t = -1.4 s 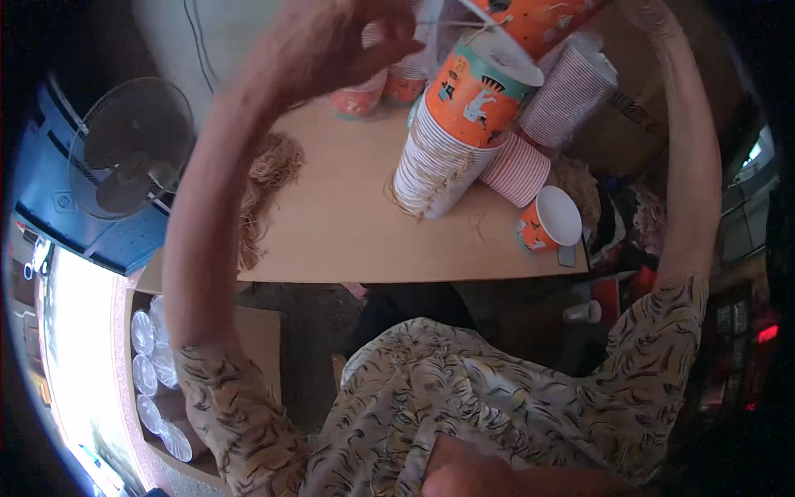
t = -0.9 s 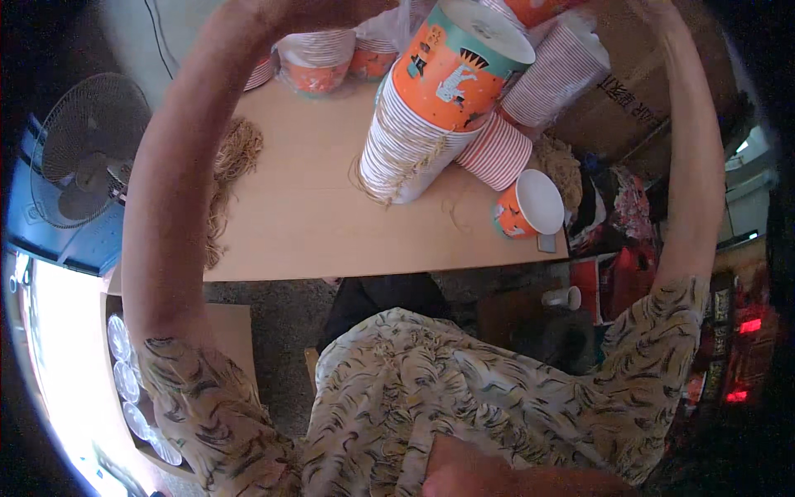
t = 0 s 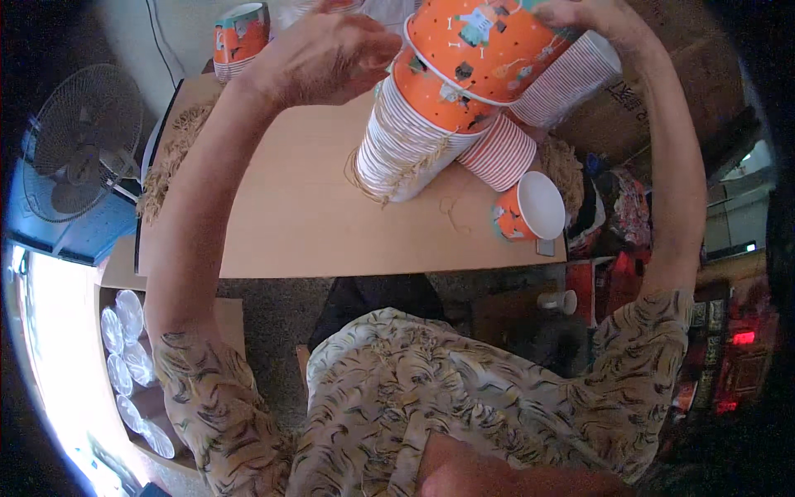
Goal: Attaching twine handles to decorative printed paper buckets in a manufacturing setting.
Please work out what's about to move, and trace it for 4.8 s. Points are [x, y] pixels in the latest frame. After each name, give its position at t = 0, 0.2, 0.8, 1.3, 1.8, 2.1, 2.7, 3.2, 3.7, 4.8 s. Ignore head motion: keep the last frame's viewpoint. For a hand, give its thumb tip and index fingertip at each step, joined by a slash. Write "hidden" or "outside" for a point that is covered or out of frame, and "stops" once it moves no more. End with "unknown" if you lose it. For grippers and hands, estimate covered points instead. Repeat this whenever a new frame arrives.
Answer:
orange and teal printed paper bucket: [487, 45] [470, 60] [460, 64] [451, 67] [451, 65] [451, 68] [462, 67] [466, 64] [470, 70] [243, 78]
stack of nested paper buckets with twine handles: [415, 137] [415, 137] [415, 137] [415, 137] [415, 137] [415, 137] [415, 137] [415, 137] [415, 137] [310, 164]
left hand: [370, 71]/[393, 54] [368, 93]/[399, 74] [387, 134]/[396, 116] [435, 149]/[432, 137] [444, 141]/[440, 133] [424, 162]/[419, 150] [426, 159]/[432, 150] [373, 112]/[373, 106] [355, 103]/[362, 63] [238, 183]/[234, 169]
right hand: [534, 13]/outside [525, 53]/outside [519, 73]/outside [511, 66]/outside [513, 66]/outside [512, 73]/outside [525, 80]/outside [523, 87]/outside [552, 135]/[528, 21] [392, 218]/[401, 194]

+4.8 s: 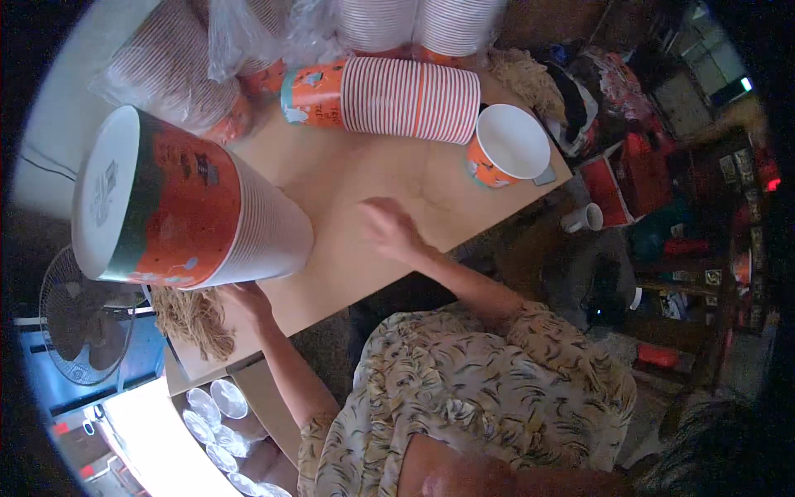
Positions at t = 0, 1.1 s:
orange and teal printed paper bucket: [159, 201] [206, 168]
stack of nested paper buckets with twine handles: [263, 226] [269, 247]
left hand: [219, 274]/[212, 259] [323, 308]/[312, 287]
right hand: [368, 227]/[362, 202] [364, 294]/[367, 291]

